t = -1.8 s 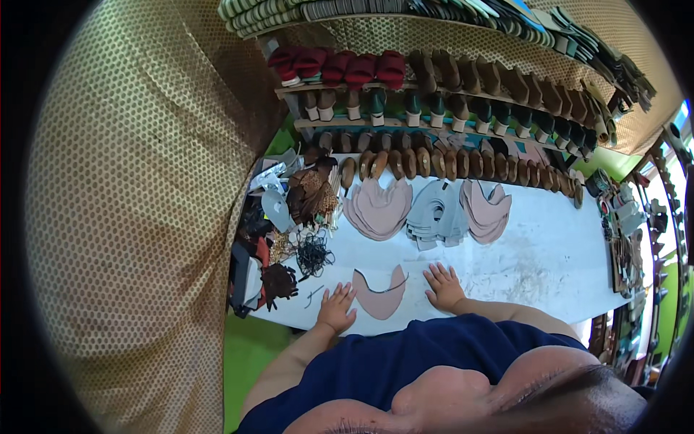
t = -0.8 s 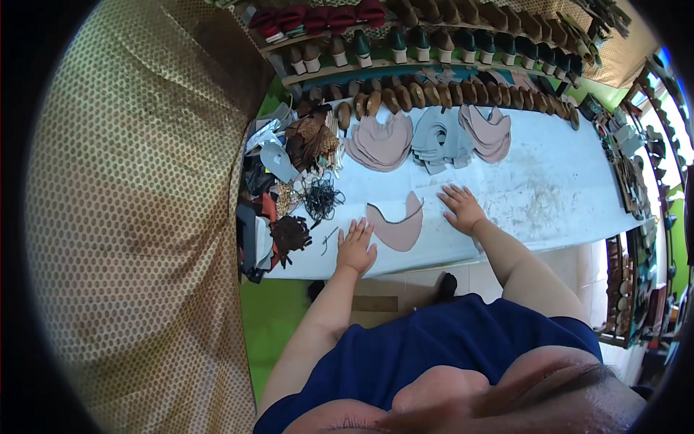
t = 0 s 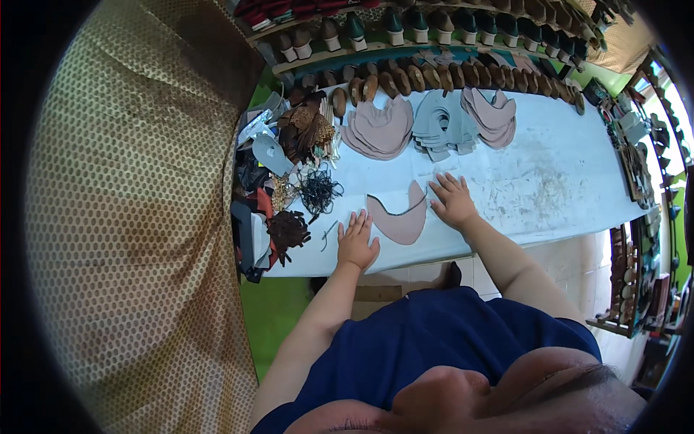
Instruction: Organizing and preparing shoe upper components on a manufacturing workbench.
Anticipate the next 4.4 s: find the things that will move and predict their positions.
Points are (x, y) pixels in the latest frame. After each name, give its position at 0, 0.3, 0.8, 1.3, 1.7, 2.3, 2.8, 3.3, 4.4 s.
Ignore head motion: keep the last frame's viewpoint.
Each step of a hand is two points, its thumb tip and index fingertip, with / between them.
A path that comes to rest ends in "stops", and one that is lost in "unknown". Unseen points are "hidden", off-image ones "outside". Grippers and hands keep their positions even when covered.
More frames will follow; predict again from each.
thin black trim strip: (396, 214) (396, 214) (396, 214) (396, 214) (396, 214) (404, 220) (406, 220) stops
right hand: (434, 203)/(432, 184) (438, 206)/(433, 197) (439, 200)/(434, 191) (440, 195)/(435, 187) (439, 195)/(435, 185) (439, 195)/(436, 185) (439, 197)/(432, 187) (436, 209)/(432, 204) (438, 207)/(436, 204)

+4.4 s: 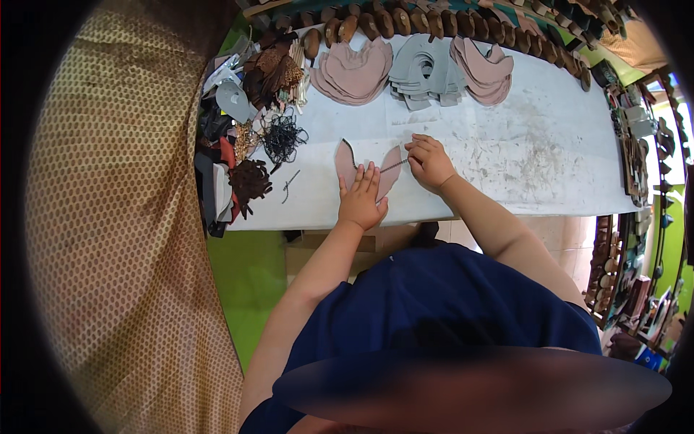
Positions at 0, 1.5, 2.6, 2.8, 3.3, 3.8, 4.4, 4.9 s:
thin black trim strip: (378, 170) (371, 167) (364, 171) stops
left hand: (383, 199)/(376, 168) (384, 197)/(381, 166) (401, 186)/(385, 153) (402, 187)/(387, 154) (402, 183)/(386, 154) (406, 181)/(389, 150) unknown
right hand: (414, 159)/(411, 156) (400, 144)/(400, 141) (397, 145)/(398, 142) (395, 145)/(396, 142) (395, 145)/(396, 142) (398, 147)/(400, 146) (398, 147)/(402, 146) (401, 143)/(402, 137)

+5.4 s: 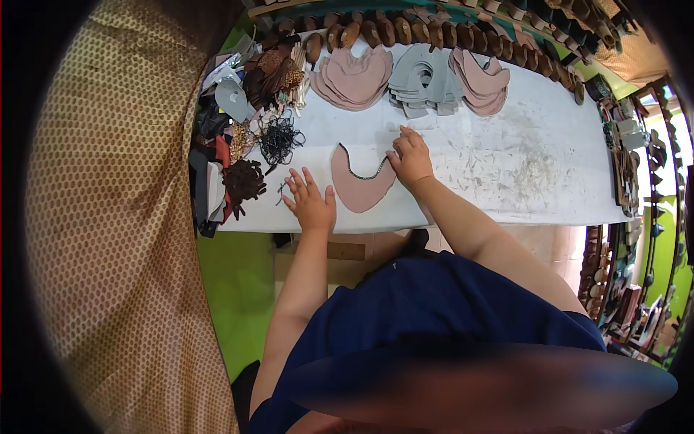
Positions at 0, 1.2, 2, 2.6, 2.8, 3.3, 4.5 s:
pink curved shoe upper piece: (361, 193) (361, 193) (361, 193) (361, 193) (362, 187) (384, 142) (482, 79)
left hand: (332, 188)/(307, 167) (336, 195)/(310, 172) (335, 195)/(311, 173) (330, 196)/(310, 174) (318, 198)/(307, 176) stops
right hand: (393, 154)/(396, 146) (391, 202)/(377, 169) (372, 217)/(346, 187) (350, 187)/(334, 154) (363, 226)/(336, 206) (378, 143)/(370, 142) (355, 115)/(345, 103)

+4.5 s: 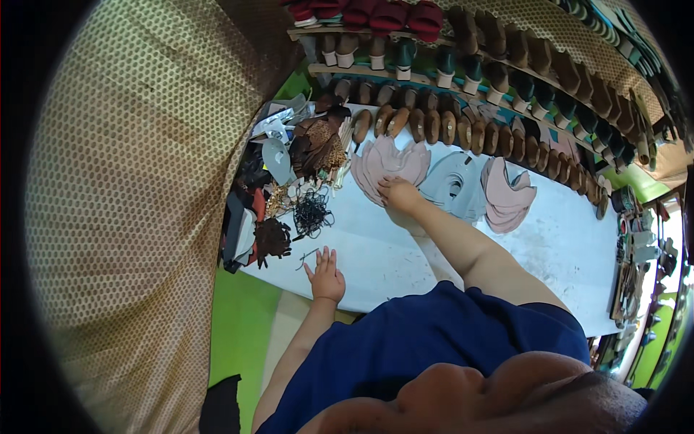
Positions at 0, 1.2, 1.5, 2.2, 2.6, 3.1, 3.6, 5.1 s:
pink curved shoe upper piece: (390, 174) (391, 174) (393, 177) (421, 123) (396, 209) (419, 261) (415, 264) (397, 267)
left hand: (336, 272)/(332, 251) (337, 273)/(331, 250) (373, 242)/(364, 213) (392, 219)/(387, 192) (386, 210)/(383, 190) (374, 219)/(364, 197) (370, 249)/(366, 225) (316, 222)/(315, 221)
right hand: (384, 202)/(378, 187) (391, 175)/(393, 170) (397, 186)/(399, 180) (432, 125)/(437, 123) (407, 233)/(404, 229) (434, 275)/(432, 270) (432, 261)/(430, 257) (435, 281)/(434, 269)

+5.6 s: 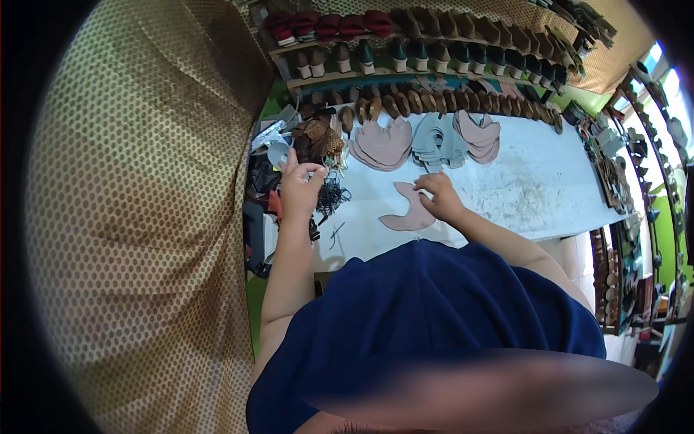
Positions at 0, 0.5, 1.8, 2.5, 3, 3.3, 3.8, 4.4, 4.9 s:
thin black trim strip: (326, 181) (394, 191) (423, 170) (423, 201) (429, 194) (413, 200) (423, 193) (458, 191) (454, 198)
left hand: (321, 170)/(317, 167) (390, 190)/(388, 185) (399, 170)/(395, 163) (423, 188)/(423, 179) (425, 184)/(426, 175) (417, 184)/(418, 174) (418, 182)/(419, 172) (392, 196)/(387, 176) (379, 240)/(370, 219)
right hand: (423, 195)/(418, 187) (396, 193)/(398, 189) (442, 179)/(444, 175) (428, 189)/(422, 183) (426, 184)/(423, 184) (417, 185)/(415, 181) (419, 181)/(415, 178) (463, 174)/(463, 176) (427, 214)/(427, 212)

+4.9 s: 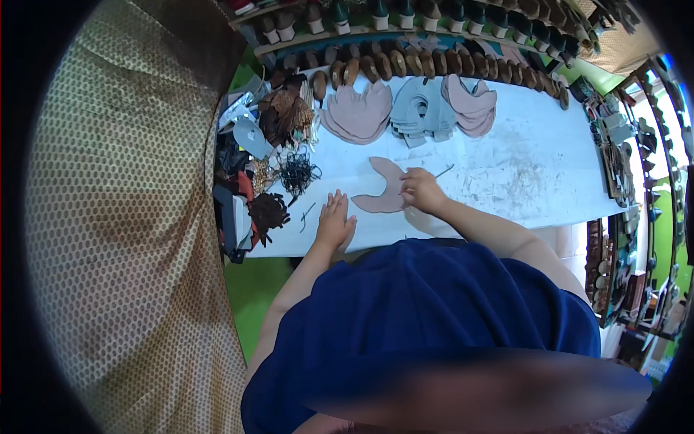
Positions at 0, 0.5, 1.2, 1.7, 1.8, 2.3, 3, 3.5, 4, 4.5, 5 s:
thin black trim strip: (437, 176) (401, 190) (403, 187) (387, 192) (390, 191) (393, 191) (391, 201) (394, 201) (389, 200) (380, 199) (388, 213)
left hand: (353, 218)/(343, 195) (353, 225)/(347, 202) (354, 225)/(346, 198) (367, 226)/(361, 197) (372, 225)/(366, 196) (372, 227)/(362, 199) (371, 219)/(361, 195) (370, 217)/(364, 195) (359, 209)/(358, 205) (355, 209)/(356, 208) (359, 217)/(354, 192)
right hand: (406, 193)/(406, 190) (361, 201)/(362, 199) (365, 192)/(359, 183) (405, 181)/(403, 175) (415, 183)/(413, 178) (423, 186)/(423, 183) (425, 204)/(421, 198) (430, 207)/(432, 206) (429, 209)/(430, 206) (400, 208)/(393, 200) (412, 198)/(410, 194)

